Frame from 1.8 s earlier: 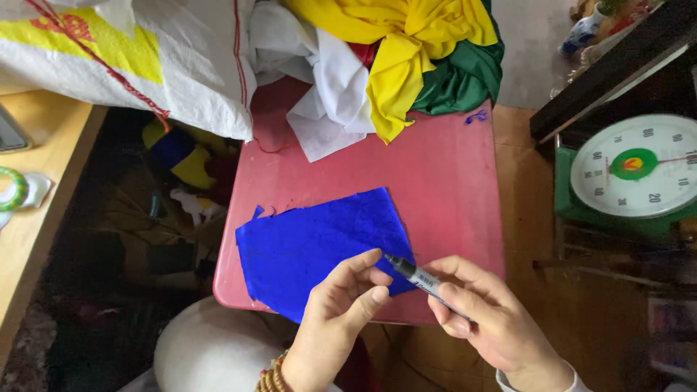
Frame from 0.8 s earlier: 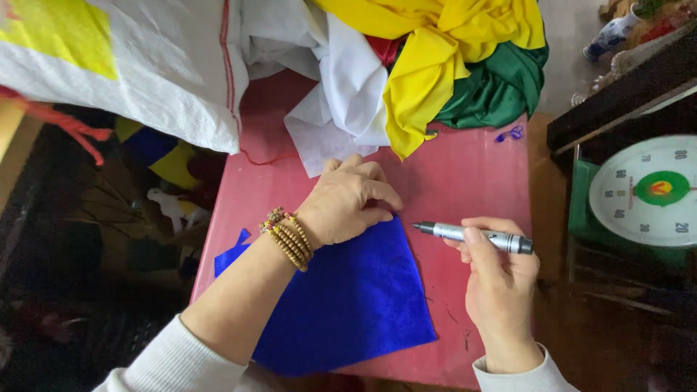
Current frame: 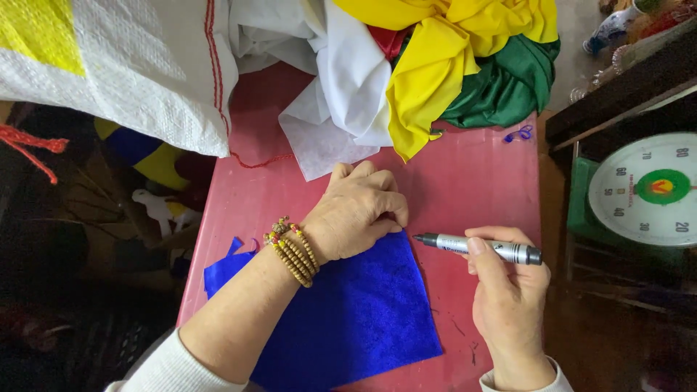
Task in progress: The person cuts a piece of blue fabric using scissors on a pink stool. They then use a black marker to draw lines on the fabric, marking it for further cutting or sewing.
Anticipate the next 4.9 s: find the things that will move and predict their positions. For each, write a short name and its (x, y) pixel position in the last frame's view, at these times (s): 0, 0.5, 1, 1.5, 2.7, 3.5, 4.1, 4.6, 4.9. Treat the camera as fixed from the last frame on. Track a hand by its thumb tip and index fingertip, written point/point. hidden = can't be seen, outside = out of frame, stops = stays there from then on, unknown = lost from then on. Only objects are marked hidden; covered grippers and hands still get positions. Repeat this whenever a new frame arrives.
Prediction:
blue fabric piece: (335, 305) (336, 304) (334, 304) (335, 304) (332, 305) (331, 309) (329, 306) (320, 303) (320, 303)
left hand: (398, 225)/(400, 231) (396, 226)/(397, 233) (392, 229)/(395, 235) (396, 229)/(395, 236) (380, 234)/(382, 246) (393, 259)/(380, 272) (378, 272)/(394, 265) (372, 295)/(401, 276) (371, 295)/(400, 276)
right hand: (477, 241)/(470, 237) (475, 242)/(469, 238) (459, 244)/(456, 238) (461, 246)/(456, 243) (476, 246)/(469, 252) (469, 251)/(464, 253) (478, 250)/(474, 253) (472, 253)/(467, 252) (467, 245)/(464, 239)

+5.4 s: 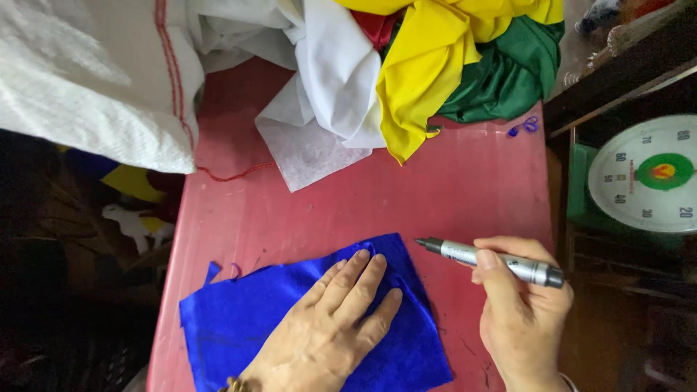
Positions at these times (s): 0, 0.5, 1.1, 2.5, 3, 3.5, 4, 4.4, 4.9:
black marker with silver barrel: (490, 260) (499, 273) (502, 277) (488, 277) (481, 275) (483, 276) (496, 279) (481, 279) (480, 278)
blue fabric piece: (314, 324) (314, 324) (314, 324) (314, 324) (313, 317) (308, 309) stops
left hand: (364, 324)/(400, 293) (373, 294)/(394, 285) (383, 295)/(393, 290) (373, 271)/(383, 253) (384, 238)/(392, 241) (376, 265)/(400, 247) (375, 282)/(386, 263) (369, 283)/(386, 261) (367, 286)/(386, 261)
right hand: (487, 253)/(484, 246) (493, 266)/(493, 253) (496, 275)/(495, 257) (472, 274)/(473, 260) (467, 274)/(469, 259) (469, 273)/(471, 259) (486, 274)/(488, 259) (467, 275)/(469, 261) (468, 273)/(472, 260)

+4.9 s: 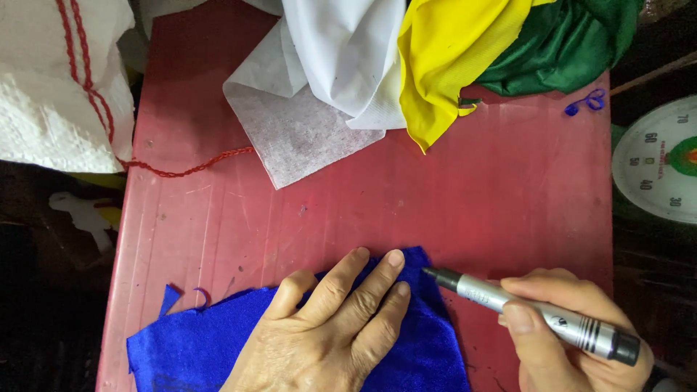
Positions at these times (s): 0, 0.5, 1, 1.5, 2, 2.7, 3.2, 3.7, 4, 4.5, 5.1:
black marker with silver barrel: (530, 311) (565, 308) (575, 317) (582, 315) (579, 314) (582, 315) (576, 321) (544, 322) (541, 320) (546, 320) (553, 323)
blue fabric piece: (300, 335) (300, 335) (317, 368) (317, 363) (321, 360) (325, 361) (325, 364) (327, 367) (328, 369) stops
left hand: (379, 321)/(404, 287) (380, 329)/(400, 298) (390, 305)/(407, 289) (359, 306)/(412, 263) (407, 260)/(389, 235) (414, 256)/(416, 253) (412, 252)/(406, 254) (411, 253)/(411, 255) stops
right hand: (513, 303)/(519, 285) (561, 304)/(554, 288) (574, 309)/(558, 296) (582, 305)/(569, 299) (583, 305)/(564, 295) (586, 307)/(566, 294) (576, 312)/(556, 301) (532, 312)/(517, 298) (528, 309)/(514, 293) (531, 307)/(521, 299) (543, 312)/(534, 306)

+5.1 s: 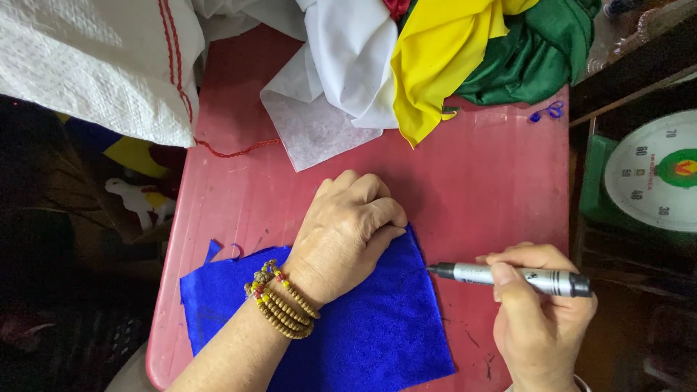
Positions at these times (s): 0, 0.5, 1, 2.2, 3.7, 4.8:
black marker with silver barrel: (509, 278) (521, 273) (523, 273) (495, 261) (446, 319) (414, 5)
left hand: (401, 224)/(403, 228) (392, 221)/(393, 232) (404, 224)/(407, 229) (385, 235)/(392, 240) outside/(250, 391) outside
right hand: (501, 269)/(495, 266) (517, 265)/(513, 257) (519, 263)/(513, 255) (486, 256)/(483, 246) (452, 322)/(447, 296) (488, 1)/(437, 45)

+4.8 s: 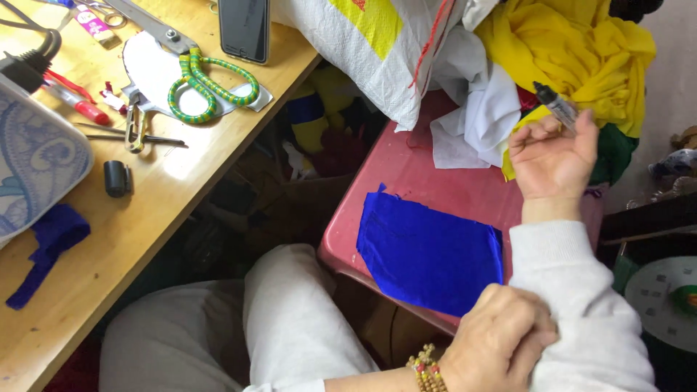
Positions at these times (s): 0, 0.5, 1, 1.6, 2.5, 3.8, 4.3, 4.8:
black marker with silver barrel: (558, 107) (537, 117) (502, 174) (493, 211) (429, 180) stops
blue fabric piece: (430, 253) (430, 253) (431, 253) (441, 250) (434, 239) (431, 229) (430, 226) (430, 223)
left hand: (556, 331)/(547, 332) outside/(613, 372) (446, 325)/(432, 285) (425, 286)/(430, 267) (389, 226)/(372, 218) (387, 213)/(377, 207) stops
right hand: (588, 113)/(560, 123) (560, 112)/(548, 113) (521, 167)/(508, 167) (503, 204)/(488, 209) (422, 181)/(419, 179) (420, 187)/(416, 185) stops

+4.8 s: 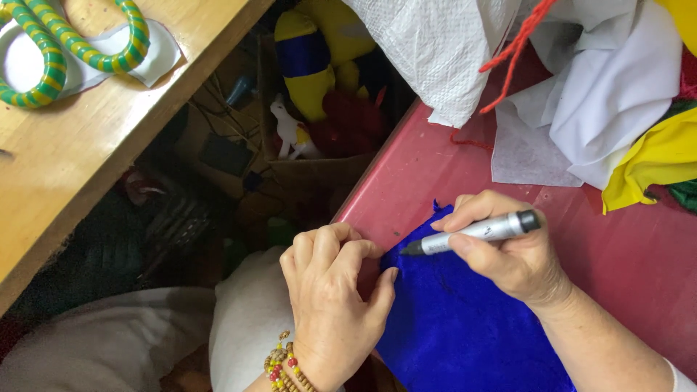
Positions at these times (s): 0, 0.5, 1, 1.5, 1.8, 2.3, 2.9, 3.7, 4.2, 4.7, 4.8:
black marker with silver barrel: (470, 235) (506, 208) (518, 198) (512, 206) (499, 211) (495, 212) (500, 209) (498, 211) (498, 210) (503, 204) (506, 208)
left hand: (394, 271)/(378, 256) (452, 314)/(441, 288) (454, 322)/(447, 278) (465, 333)/(449, 311) (460, 337)/(446, 300) (460, 376)/(457, 375) (462, 353)/(450, 319) (463, 327)/(448, 265) stops
right hand: (455, 237)/(446, 231) (494, 205)/(491, 203) (510, 193)/(505, 192) (498, 204)/(492, 203) (483, 211)/(481, 207) (478, 210)/(476, 208) (481, 205)/(480, 207) (481, 210)/(480, 210) (482, 208)/(480, 206) (491, 200)/(488, 202) (493, 203)/(489, 201)

